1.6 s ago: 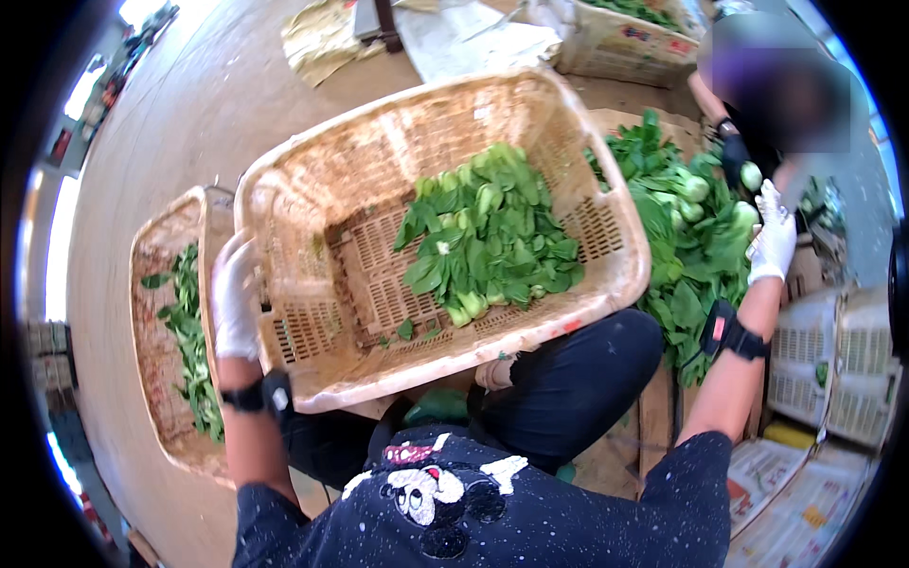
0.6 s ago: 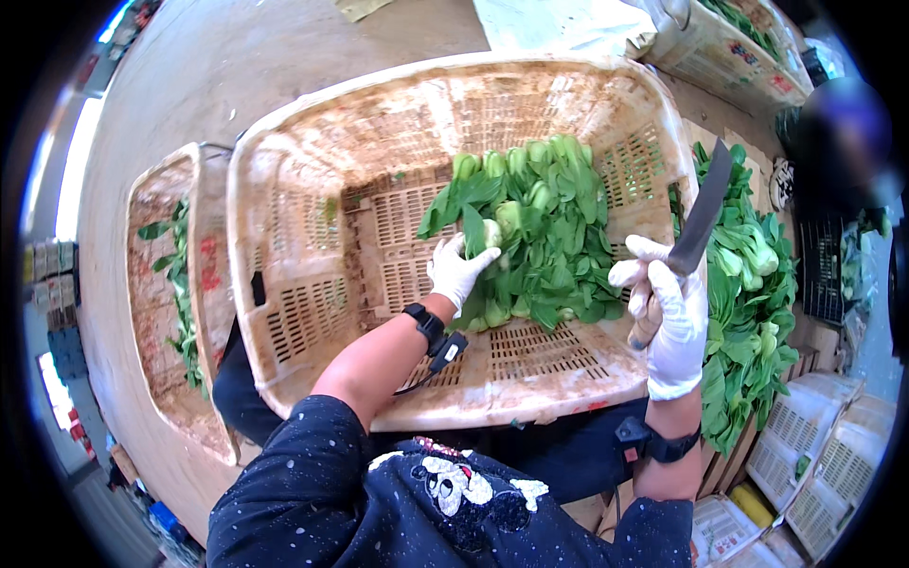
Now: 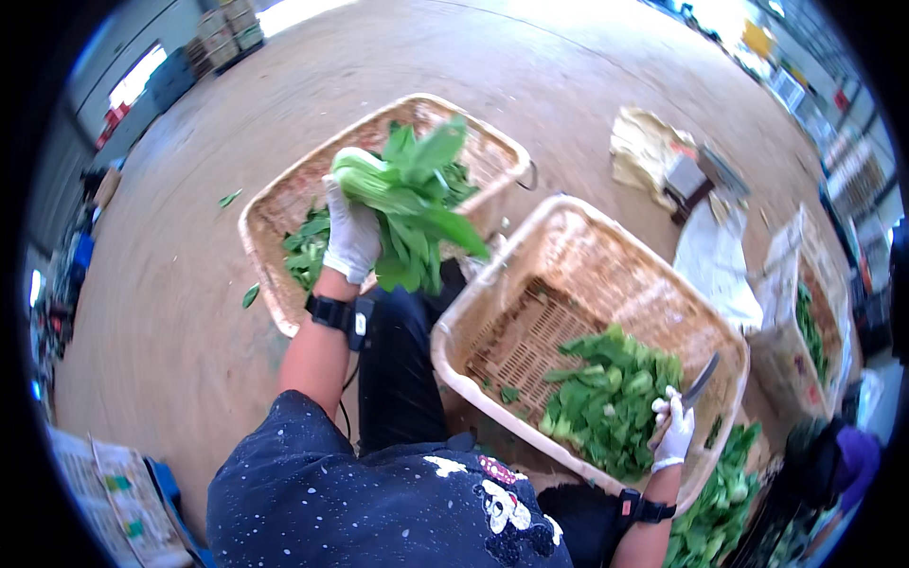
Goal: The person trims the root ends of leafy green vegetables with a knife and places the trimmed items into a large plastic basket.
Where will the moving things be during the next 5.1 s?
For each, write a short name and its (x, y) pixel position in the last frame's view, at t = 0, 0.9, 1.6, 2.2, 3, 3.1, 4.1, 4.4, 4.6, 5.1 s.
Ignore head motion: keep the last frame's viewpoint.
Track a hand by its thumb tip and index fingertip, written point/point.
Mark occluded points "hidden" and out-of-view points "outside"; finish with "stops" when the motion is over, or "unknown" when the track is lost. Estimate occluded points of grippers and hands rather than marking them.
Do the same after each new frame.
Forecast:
knife with wooden handle: (693, 389) (323, 245) (308, 231) (443, 188) (769, 546) (770, 544) (677, 417) (596, 354) (568, 305) (590, 332)
large leafy bok choy: (401, 196) (279, 241) (296, 258) (358, 280) (715, 548) (708, 555) hidden hidden hidden hidden
bok choy head: hidden hidden hidden hidden (606, 390) (606, 390) (617, 342) (550, 330) (513, 349) (520, 376)
left hand: (327, 183)/(374, 162) (340, 247)/(308, 222) (321, 270)/(323, 236) (334, 271)/(359, 228) (591, 316)/(592, 318) (600, 326)/(599, 326) (619, 355)/(640, 327) (560, 357)/(568, 315) (530, 357)/(537, 341) (429, 221)/(418, 208)
right hand: (676, 398)/(671, 390) (358, 234)/(357, 227) (333, 248)/(328, 226) (435, 221)/(409, 214) (758, 533)/(761, 532) (757, 537)/(762, 541) (666, 414)/(683, 389) (565, 355)/(590, 318) (537, 350)/(536, 314) (554, 383)/(546, 337)

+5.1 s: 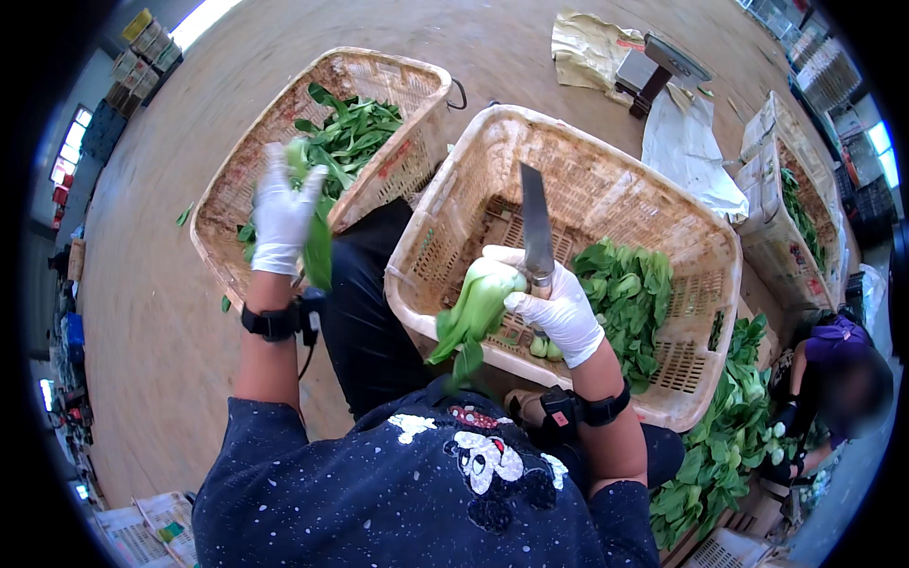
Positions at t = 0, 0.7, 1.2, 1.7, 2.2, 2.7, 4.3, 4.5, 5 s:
knife with wooden handle: (537, 241) (361, 195) (773, 358) (746, 359) (709, 330) (417, 230) (791, 400) (794, 434) (734, 353)
bok choy head: (476, 305) (360, 279) (699, 360) hidden hidden hidden hidden hidden hidden
broad-leafed bok choy: hidden hidden (655, 262) (645, 279) (659, 272) (418, 204) (719, 388) (736, 422) hidden
left hand: (339, 170)/(329, 161) (375, 305)/(368, 263) (595, 260)/(591, 236) (653, 280)/(632, 269) (653, 269)/(656, 230) (457, 225)/(423, 186) (613, 297)/(617, 260) (632, 271)/(622, 271) (629, 297)/(636, 278)
right hand: (505, 308)/(490, 257) (406, 210)/(389, 200) (736, 362)/(745, 347) (735, 365)/(721, 353) (698, 339)/(708, 319) (475, 246)/(458, 204) (753, 398)/(752, 390) (773, 427)/(774, 426) (712, 356)/(714, 344)

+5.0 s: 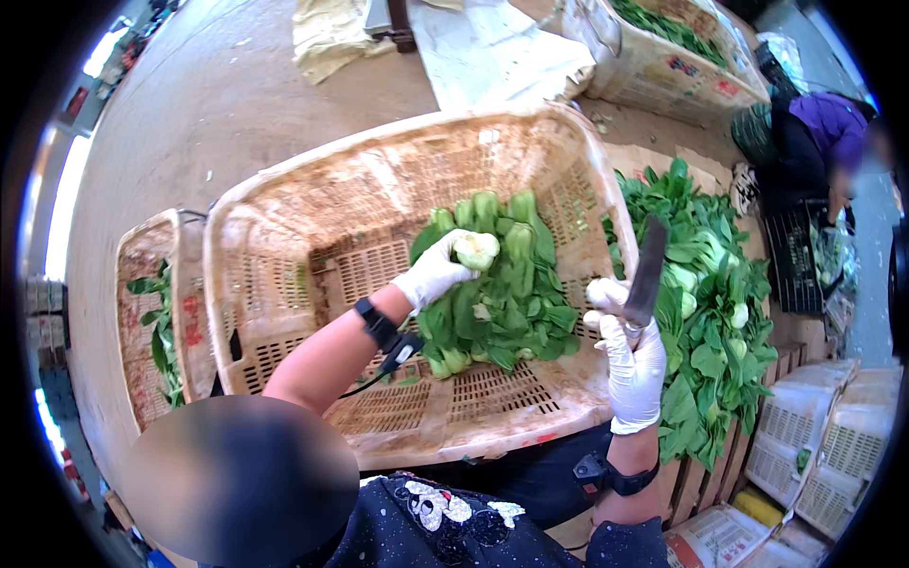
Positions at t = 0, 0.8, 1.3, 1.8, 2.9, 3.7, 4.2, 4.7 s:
knife with wooden handle: (642, 291) (159, 469) (158, 470) (166, 433) (660, 291) (439, 263) (178, 467) (139, 425)
bok choy head: (476, 258) (157, 459) (150, 477) (169, 444) hidden hidden hidden hidden
bok choy head: (456, 349) hidden hidden hidden (458, 348) (241, 372) (165, 469) (159, 475)
left hand: (479, 274)/(479, 241) (176, 461)/(154, 445) (156, 473)/(142, 468) (197, 444)/(170, 428) (452, 356)/(464, 348) (260, 378)/(249, 324) (185, 454)/(164, 444) (163, 460)/(150, 452)
right hand: (605, 320)/(605, 295) (159, 433)/(136, 439) (146, 426)/(131, 423) (187, 454)/(157, 414) (614, 309)/(609, 289) (441, 318)/(433, 293) (181, 441)/(159, 445) (160, 448)/(153, 426)

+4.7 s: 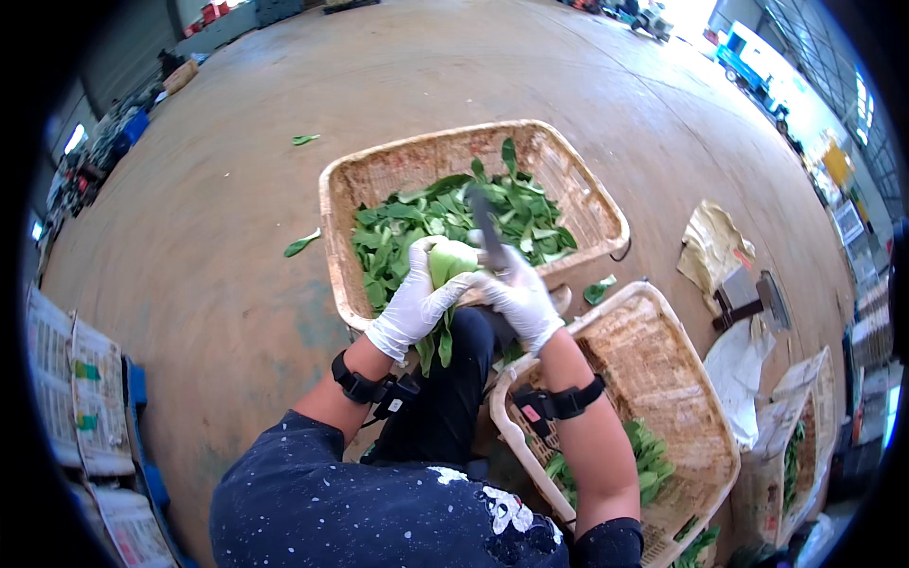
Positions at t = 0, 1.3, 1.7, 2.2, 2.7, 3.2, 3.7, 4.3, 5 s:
knife with wooden handle: (489, 234) outside (694, 541) (620, 471) (555, 393) (531, 380) outside (678, 539) (664, 488)
small bok choy: (558, 468) (558, 468) (551, 477) (626, 460) (558, 379) (550, 372) outside hidden hidden
left hand: (466, 280)/(450, 244) (589, 421)/(602, 420) (543, 475)/(548, 476) (617, 479)/(626, 463) (568, 404)/(574, 380) (550, 399)/(551, 358) (528, 275)/(521, 264) (630, 431)/(618, 419) (635, 468)/(662, 429)
right hand: (482, 276)/(483, 251) outside (690, 537)/(695, 526) (624, 496)/(648, 476) (587, 402)/(596, 386) (556, 402)/(574, 368) outside (674, 537)/(673, 533) (650, 500)/(676, 481)

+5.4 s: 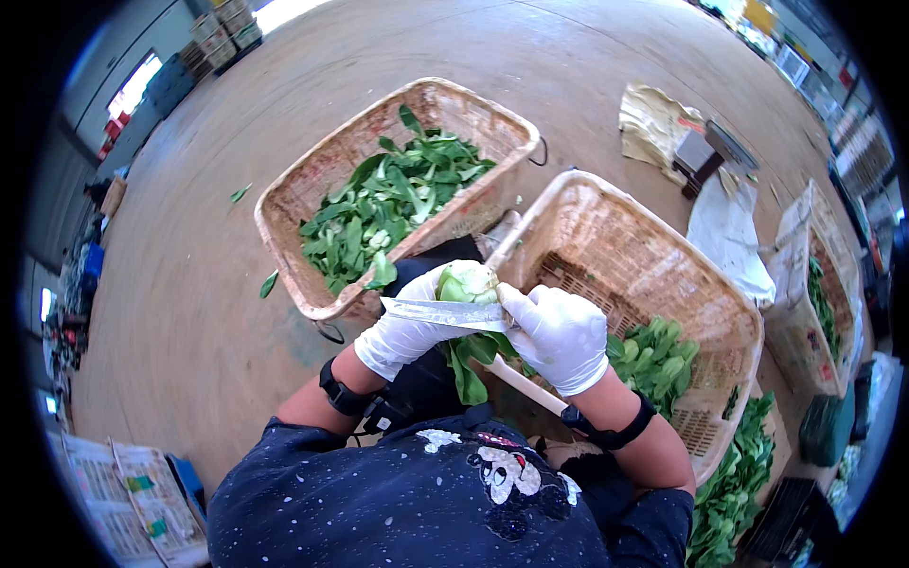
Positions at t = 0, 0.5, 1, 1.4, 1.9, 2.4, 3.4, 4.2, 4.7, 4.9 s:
knife with wooden handle: (457, 314) (440, 179) (446, 255) (507, 340) (788, 483) (751, 429) (605, 327) (430, 176) (506, 275) (749, 387)
bok choy head: (469, 298) (373, 265) (416, 285) (504, 374) (737, 503) hidden hidden hidden hidden hidden
large leafy bok choy: hidden hidden hidden hidden (623, 363) (613, 365) (542, 320) (372, 254) (499, 350) (674, 419)
left hand: (487, 321)/(485, 276) (402, 287)/(388, 239) (414, 286)/(423, 252) (477, 361)/(485, 361) (398, 158)/(389, 141) (631, 352)/(616, 351) (563, 340)/(558, 286) (372, 244)/(376, 222) (446, 272)/(462, 274) (365, 187)/(360, 178)
right hand: (514, 319)/(501, 287) (476, 200)/(477, 198) (435, 304)/(434, 267) (508, 391)/(498, 359) (773, 487)/(764, 495) (747, 433)/(734, 414) (581, 329)/(595, 293) (427, 216)/(429, 209) (500, 334)/(484, 307) (724, 412)/(702, 384)

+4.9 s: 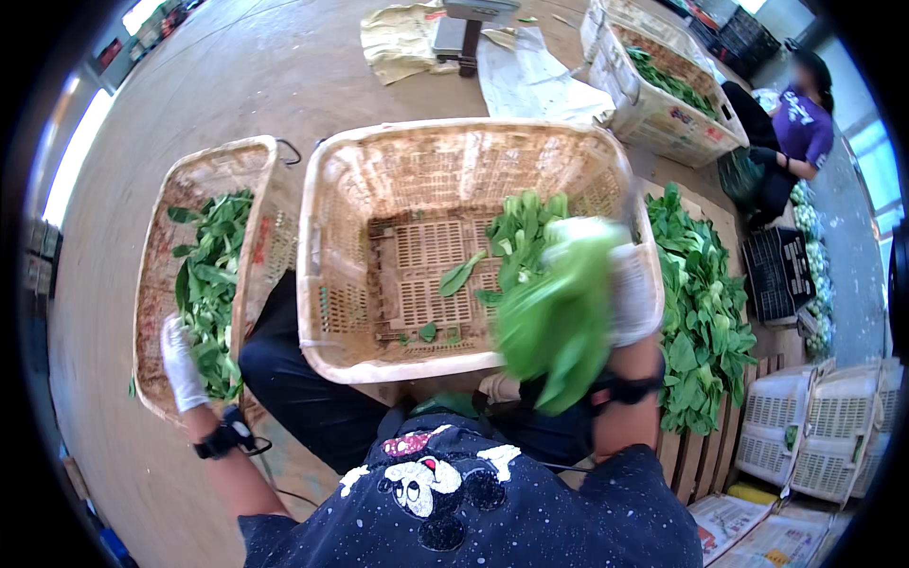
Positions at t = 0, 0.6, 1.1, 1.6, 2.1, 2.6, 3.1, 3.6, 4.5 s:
knife with wooden handle: (628, 213) (665, 254) (662, 259) (684, 267) (677, 268) (649, 250) (311, 313) (180, 241) (202, 330)
large leafy bok choy: (562, 305) (719, 238) hidden hidden hidden hidden hidden hidden hidden
plump bok choy: (528, 216) (528, 216) (528, 216) (528, 216) (538, 212) (541, 180) (283, 293) (164, 403) (193, 388)
left hand: (174, 317)/(169, 311) (519, 182)/(509, 186) (514, 206)/(507, 200) (514, 199)/(501, 197) (543, 214)/(523, 201) (524, 171)/(528, 160) (339, 313)/(295, 264) (186, 389)/(159, 378) (190, 393)/(175, 365)
right hand: (615, 259)/(573, 244) (673, 258)/(656, 244) (650, 268)/(637, 255) (673, 276)/(658, 259) (667, 277)/(651, 265) (633, 265)/(635, 239) (370, 287)/(334, 266) (200, 269)/(204, 268) (219, 382)/(200, 346)

